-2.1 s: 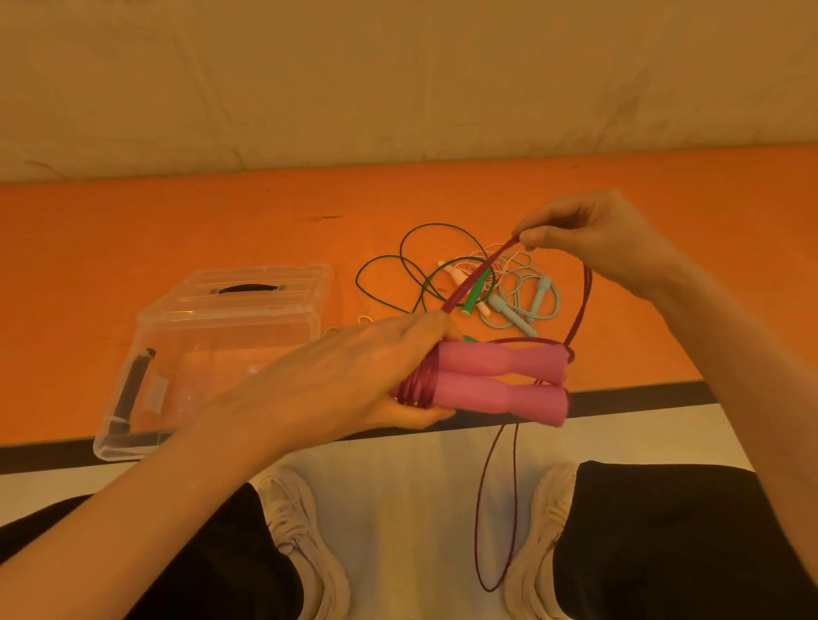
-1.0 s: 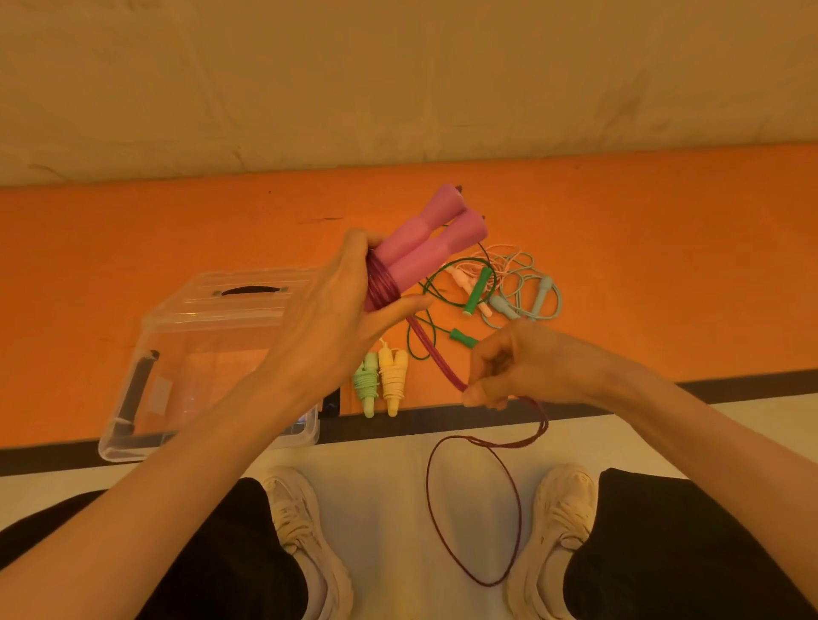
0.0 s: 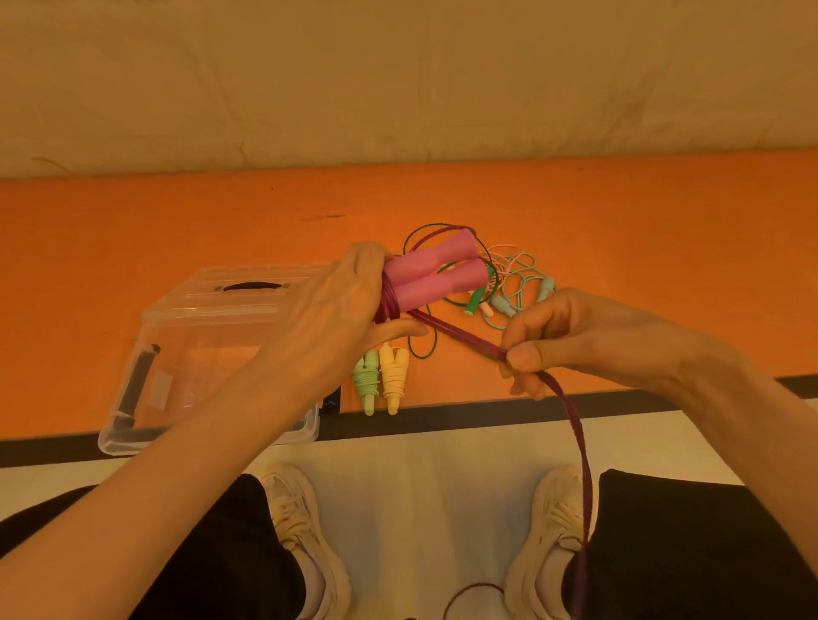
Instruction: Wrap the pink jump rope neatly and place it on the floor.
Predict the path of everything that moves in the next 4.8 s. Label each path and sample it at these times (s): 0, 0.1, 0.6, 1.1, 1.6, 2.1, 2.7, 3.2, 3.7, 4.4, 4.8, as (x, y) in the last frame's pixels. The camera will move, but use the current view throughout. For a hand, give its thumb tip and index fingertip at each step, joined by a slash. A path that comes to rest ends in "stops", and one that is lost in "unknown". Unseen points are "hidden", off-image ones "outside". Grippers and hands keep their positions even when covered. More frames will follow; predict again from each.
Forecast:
pink jump rope: (415, 281) (419, 292) (395, 271) (425, 303) (463, 351) (485, 357) (481, 349) (465, 341) (462, 324) (427, 295) (440, 303)
left hand: (433, 335)/(390, 268) (430, 342)/(391, 281) (387, 314)/(359, 264) (426, 336)/(392, 293) (455, 388)/(432, 332) (478, 391)/(477, 318) (473, 381)/(469, 316) (461, 371)/(465, 310) (461, 357)/(458, 292) (431, 330)/(416, 270) (439, 342)/(432, 268)
right hand: (495, 365)/(500, 379) (476, 386)/(479, 402) (522, 368)/(501, 383) (536, 211)/(531, 216) (462, 223)/(461, 231) (459, 238)/(456, 247) (474, 250)/(472, 247) (524, 238)/(526, 235) (509, 259)/(506, 257) (466, 446)/(480, 445) (494, 399)/(495, 410)

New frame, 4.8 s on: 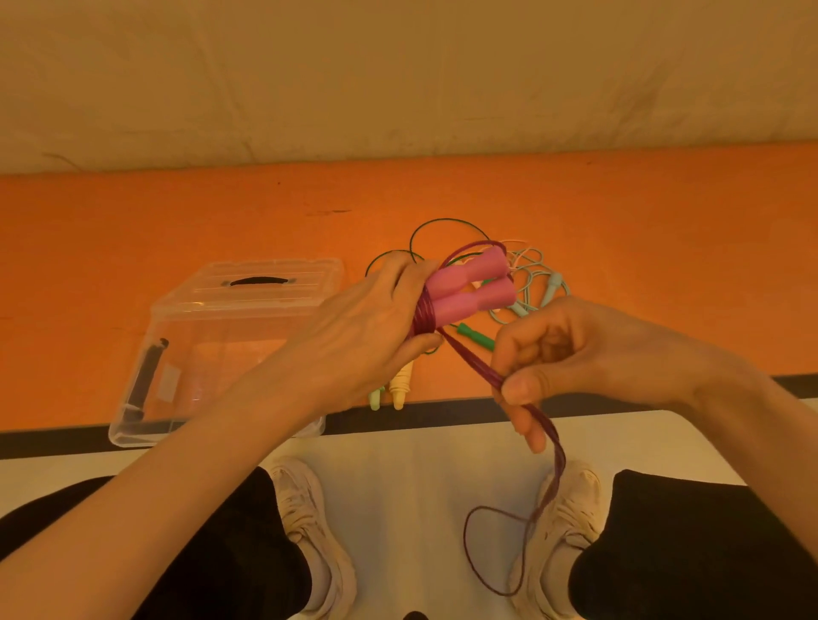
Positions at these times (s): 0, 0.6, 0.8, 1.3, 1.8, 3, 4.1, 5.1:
pink jump rope: (447, 297) (432, 283) (424, 284) (447, 314) (468, 349) (463, 319) (418, 280) (406, 277)
left hand: (446, 336)/(439, 262) (429, 322)/(413, 266) (421, 322)/(406, 267) (450, 342)/(442, 288) (467, 387)/(464, 304) (469, 356)/(473, 273) (426, 319)/(402, 256) (404, 321)/(381, 263)
right hand: (502, 393)/(502, 405) (518, 398)/(485, 390) (604, 351)/(579, 366) (577, 186)/(574, 191) (484, 199)/(485, 209) (519, 240)/(528, 243) (487, 401)/(489, 404) (552, 361)/(539, 360)

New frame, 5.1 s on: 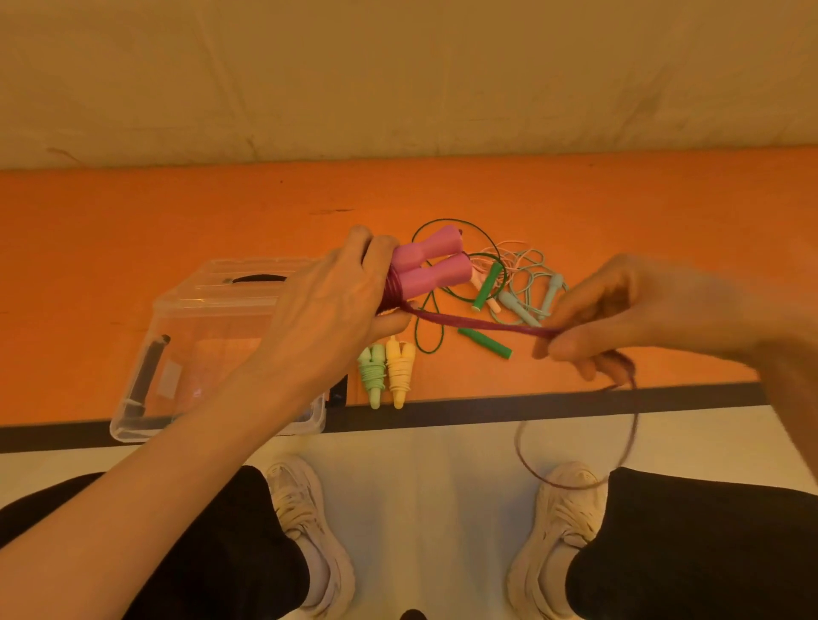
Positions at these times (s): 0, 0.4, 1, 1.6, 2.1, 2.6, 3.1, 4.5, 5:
pink jump rope: (409, 275) (430, 297) (459, 334) (452, 340) (437, 310) (413, 271) (415, 278) (402, 281) (455, 333)
left hand: (406, 319)/(384, 260) (430, 331)/(416, 274) (464, 371)/(450, 293) (455, 373)/(456, 313) (453, 347)/(442, 280) (432, 306)/(403, 246) (432, 314)/(420, 230) (405, 321)/(394, 252) (463, 365)/(455, 285)
right hand: (554, 358)/(540, 358) (581, 214)/(578, 215) (475, 194)/(474, 200) (488, 224)/(493, 217) (525, 255)/(521, 256) (505, 346)/(503, 351) (496, 396)/(492, 406) (608, 300)/(593, 301) (513, 167)/(513, 176)

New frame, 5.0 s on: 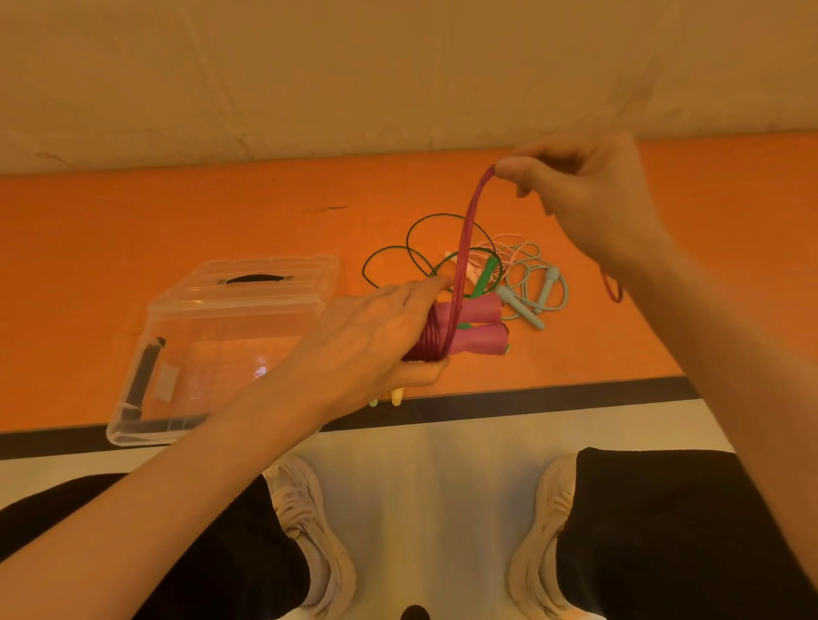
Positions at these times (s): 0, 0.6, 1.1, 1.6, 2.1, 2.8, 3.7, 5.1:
pink jump rope: (445, 329) (458, 329) (421, 287) (408, 269) (386, 264) (396, 276) (428, 313) (386, 253)
left hand: (453, 361)/(445, 280) (465, 365)/(457, 269) (439, 320)/(430, 253) (431, 300)/(410, 236) (412, 294)/(387, 217) (405, 312)/(394, 236) (448, 342)/(435, 263) (410, 275)/(390, 223)
right hand: (499, 158)/(499, 167) (452, 196)/(458, 212) (490, 231)/(489, 223) (513, 271)/(510, 272) (475, 388)/(472, 388) (447, 365)/(456, 393) (473, 194)/(467, 192) (495, 272)/(484, 274)

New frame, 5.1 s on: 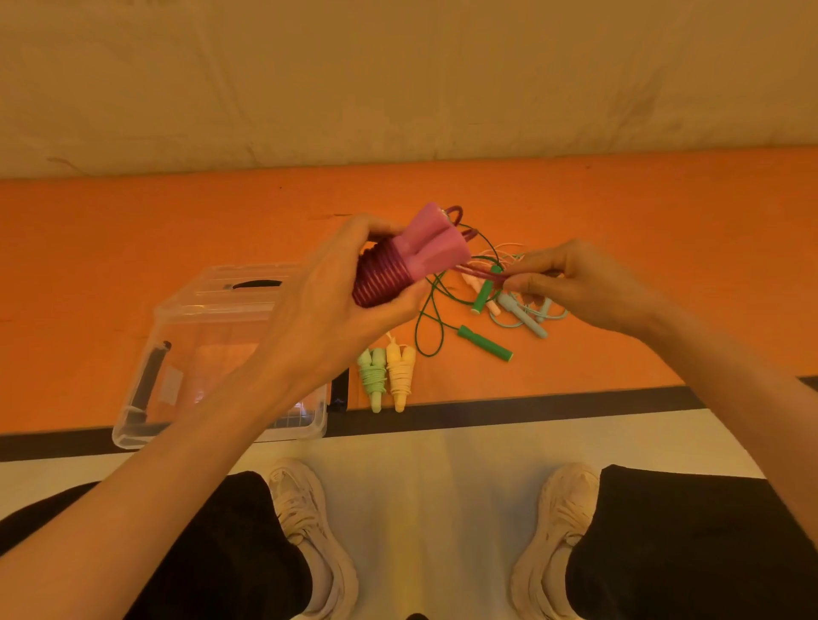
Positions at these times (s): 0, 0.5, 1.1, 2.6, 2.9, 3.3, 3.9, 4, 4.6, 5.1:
pink jump rope: (399, 262) (406, 273) (417, 274) (404, 268) (417, 285) (431, 312) (441, 331) (441, 334) (428, 322) (443, 329)
left hand: (424, 284)/(404, 234) (430, 300)/(410, 230) (446, 295)/(423, 232) (445, 286)/(419, 240) (454, 307)/(435, 250) (465, 335)/(454, 274) (468, 357)/(463, 284) (468, 359)/(465, 290) (464, 349)/(444, 291) (457, 360)/(451, 283)
right hand: (503, 282)/(493, 284) (477, 345)/(466, 364) (471, 284)/(434, 332) (460, 292)/(455, 330) (482, 278)/(483, 312) (485, 301)/(478, 327) (483, 276)/(476, 301) (487, 267)/(483, 299) (527, 218)/(497, 250) (456, 309)/(457, 294)

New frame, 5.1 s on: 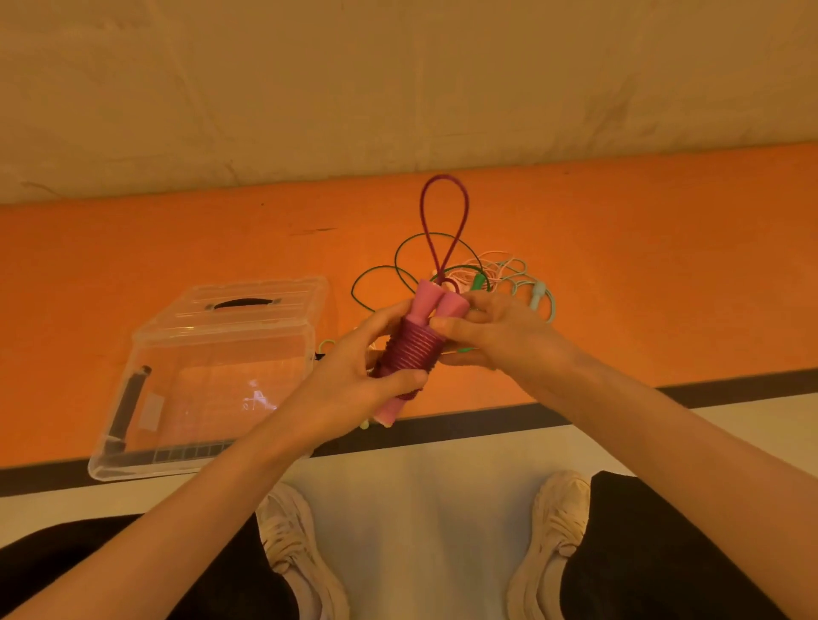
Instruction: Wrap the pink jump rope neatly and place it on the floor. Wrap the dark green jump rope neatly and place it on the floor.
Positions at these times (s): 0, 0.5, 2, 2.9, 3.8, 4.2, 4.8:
pink jump rope: (415, 346) (435, 341) (412, 362) (424, 372) stops
dark green jump rope: (413, 272) (413, 272) (413, 272) (433, 266) (437, 272) (442, 269) (443, 208)
left hand: (431, 378)/(422, 300) (459, 362)/(424, 316) (424, 391)/(414, 368) (445, 308)/(448, 302) (456, 319)/(442, 309) (457, 318)/(450, 303) (440, 255)/(426, 248)
right hand: (429, 325)/(431, 309) (426, 340)/(436, 315) (435, 360)/(434, 355) (435, 322)/(430, 316) (444, 349)/(445, 335) (462, 325)/(480, 296) (640, 126)/(626, 115)

